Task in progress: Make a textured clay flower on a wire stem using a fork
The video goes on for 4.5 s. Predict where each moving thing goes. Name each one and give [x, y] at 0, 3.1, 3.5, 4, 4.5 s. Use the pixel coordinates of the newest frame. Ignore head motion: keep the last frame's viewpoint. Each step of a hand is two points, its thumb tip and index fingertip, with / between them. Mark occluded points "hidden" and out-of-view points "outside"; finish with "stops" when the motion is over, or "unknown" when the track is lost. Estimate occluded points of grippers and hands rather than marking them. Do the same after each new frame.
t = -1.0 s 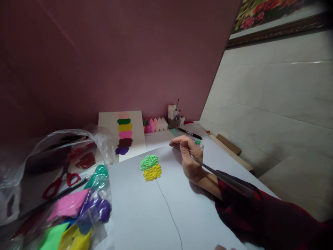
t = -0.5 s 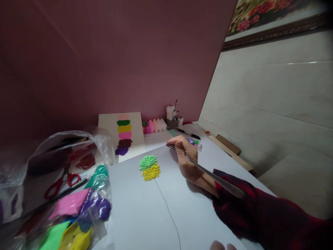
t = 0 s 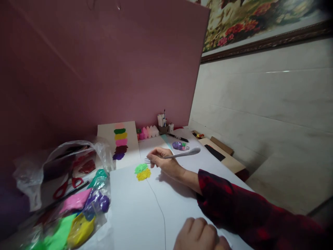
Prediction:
metal fork: [171, 157] [235, 46] [172, 162] [174, 165] [175, 168]
right hand: [148, 156]/[149, 159] [214, 60]/[188, 69] [171, 162]/[165, 160] [177, 160]/[166, 160] [177, 159]/[166, 159]

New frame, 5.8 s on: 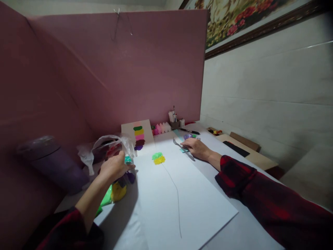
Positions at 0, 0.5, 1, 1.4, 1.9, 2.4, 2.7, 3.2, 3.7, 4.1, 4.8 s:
small bag of purple clay: [129, 176] [123, 162] [162, 167] [163, 172] [163, 173] [162, 165] [161, 168] [160, 169] [160, 170] [162, 168] [162, 168]
left hand: [133, 164]/[126, 160] [126, 150]/[124, 145] [163, 154]/[161, 157] [164, 155]/[164, 162] [164, 158]/[165, 162] [165, 158]/[164, 159] [164, 157]/[162, 162] [162, 157]/[160, 160] [161, 159]/[159, 159] [160, 157]/[160, 159] [160, 158]/[160, 162]
right hand: [186, 146]/[180, 146] [189, 142]/[182, 141] [170, 159]/[162, 153] [174, 159]/[163, 158] [168, 159]/[167, 159] [169, 155]/[171, 158] [166, 162]/[168, 159] [165, 165]/[165, 164] [164, 166]/[162, 164] [167, 162]/[164, 161] [167, 164]/[162, 161]

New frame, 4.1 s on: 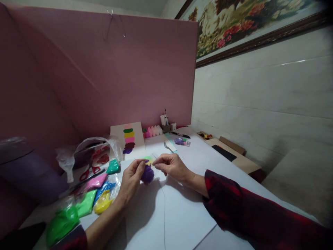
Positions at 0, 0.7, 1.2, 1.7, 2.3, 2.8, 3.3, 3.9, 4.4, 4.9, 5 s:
small bag of purple clay: [148, 173] [148, 173] [148, 175] [147, 183] [146, 183] [146, 185] [143, 186] [149, 185] [146, 186] stops
left hand: [147, 162]/[148, 163] [147, 162]/[147, 166] [147, 164]/[147, 169] [149, 165]/[147, 172] [149, 163]/[147, 168] [150, 164]/[148, 170] [150, 166]/[147, 172] stops
right hand: [154, 166]/[152, 166] [154, 168]/[149, 165] [157, 171]/[146, 164] [156, 176]/[146, 171] [154, 178]/[147, 171] [155, 181]/[146, 177] [155, 185]/[144, 178] [152, 178]/[149, 174] [158, 185]/[150, 180] [155, 186]/[146, 179] [156, 185]/[147, 178]

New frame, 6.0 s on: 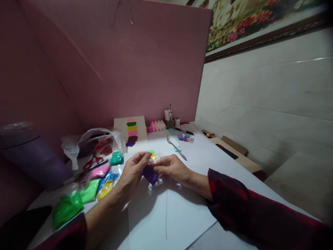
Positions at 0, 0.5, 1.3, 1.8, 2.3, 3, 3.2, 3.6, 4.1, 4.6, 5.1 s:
left hand: [152, 155]/[151, 158] [154, 162]/[153, 161] [151, 160]/[153, 164] [151, 160]/[151, 165] [154, 161]/[152, 165] [154, 162]/[150, 167] [154, 161]/[150, 166] [152, 160]/[150, 164] [148, 155]/[150, 161] stops
right hand: [152, 169]/[151, 168] [155, 165]/[151, 156] [154, 169]/[151, 160] [155, 167]/[151, 158] [154, 171]/[152, 166] [154, 179]/[149, 172] [154, 180]/[151, 175] [154, 176]/[150, 168] [153, 175]/[151, 171] [154, 168]/[148, 159] [156, 170]/[150, 164]

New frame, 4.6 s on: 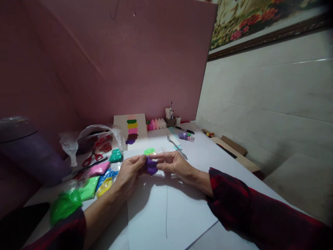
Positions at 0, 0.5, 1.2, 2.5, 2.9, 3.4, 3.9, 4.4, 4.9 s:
small bag of purple clay: [151, 165] [152, 166] [150, 174] [153, 169] [154, 165] [154, 168] [154, 167] [152, 176] [153, 178]
left hand: [150, 155]/[152, 160] [149, 154]/[152, 160] [155, 161]/[151, 166] [151, 157]/[150, 163] [152, 159]/[150, 161] [153, 160]/[151, 164] [151, 158]/[150, 162] [154, 162]/[150, 166] [156, 164]/[150, 170]
right hand: [155, 167]/[149, 156] [156, 168]/[151, 162] [158, 177]/[149, 171] [153, 171]/[149, 163] [156, 165]/[152, 156] [156, 170]/[152, 165] [158, 167]/[152, 159] [156, 177]/[150, 171] [160, 178]/[152, 176]

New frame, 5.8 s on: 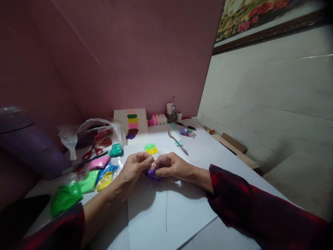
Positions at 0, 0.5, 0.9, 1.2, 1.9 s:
small bag of purple clay: [153, 171] [156, 159] [155, 161] [156, 162] [151, 170]
left hand: [156, 157]/[150, 163] [153, 153]/[150, 161] [154, 155]/[149, 162] [150, 153]/[149, 160] [156, 158]/[151, 163]
right hand: [155, 176]/[153, 171] [156, 160]/[154, 155] [156, 165]/[153, 157] [156, 164]/[153, 155] [155, 176]/[149, 167]

